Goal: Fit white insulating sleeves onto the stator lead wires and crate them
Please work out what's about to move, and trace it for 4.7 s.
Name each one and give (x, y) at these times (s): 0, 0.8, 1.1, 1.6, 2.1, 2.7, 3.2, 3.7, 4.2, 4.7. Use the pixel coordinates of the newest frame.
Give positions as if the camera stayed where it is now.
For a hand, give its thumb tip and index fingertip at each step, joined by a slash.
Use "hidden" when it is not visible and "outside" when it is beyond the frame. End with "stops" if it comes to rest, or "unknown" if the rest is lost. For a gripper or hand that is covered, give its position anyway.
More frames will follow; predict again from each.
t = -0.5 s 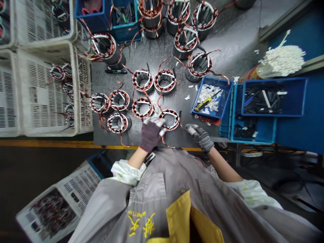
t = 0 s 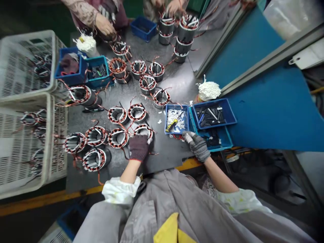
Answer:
copper-wound stator: (161, 99) (153, 106) (153, 113) stops
copper-wound stator: (147, 85) (147, 85) (147, 84) (132, 101) (128, 104) stops
copper-wound stator: (156, 72) (156, 72) (156, 72) (156, 72) (154, 71) (156, 94) (157, 97) stops
copper-wound stator: (138, 69) (138, 69) (138, 69) (138, 69) (135, 68) (138, 89) (141, 93) stops
left hand: (148, 138)/(147, 136) (153, 112)/(153, 112) (154, 90)/(151, 85) (140, 97)/(134, 99) (151, 72)/(145, 69) (152, 92)/(144, 92) (152, 155)/(153, 150) (104, 178)/(104, 170) (67, 127)/(69, 119) (88, 114)/(94, 112)
right hand: (184, 135)/(181, 134) (178, 138)/(172, 135) (171, 155)/(163, 152) (162, 147)/(157, 143) (161, 147)/(155, 141) (158, 146)/(155, 141) (190, 134)/(188, 133) (162, 160)/(159, 159) (126, 170)/(124, 168) (119, 175)/(115, 173)

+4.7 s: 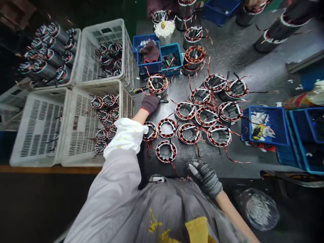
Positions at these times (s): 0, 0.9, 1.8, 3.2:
black and green marker pen: (161, 101) (158, 103) (178, 171) (180, 141)
left hand: (156, 101)/(158, 99) (154, 108)/(154, 105) (179, 181)/(173, 176) (145, 144)/(141, 141)
right hand: (192, 169)/(185, 166) (197, 171)/(191, 169) (178, 163)/(178, 167) (179, 144)/(175, 142)

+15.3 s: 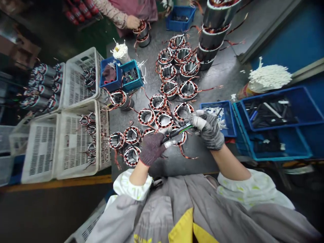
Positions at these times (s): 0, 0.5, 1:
black and green marker pen: (178, 131) (199, 125) hidden
left hand: (174, 139)/(167, 136) (171, 150)/(170, 141) (126, 158)/(114, 150)
right hand: (187, 116)/(189, 121) (217, 124)/(211, 124) (188, 135)/(183, 130)

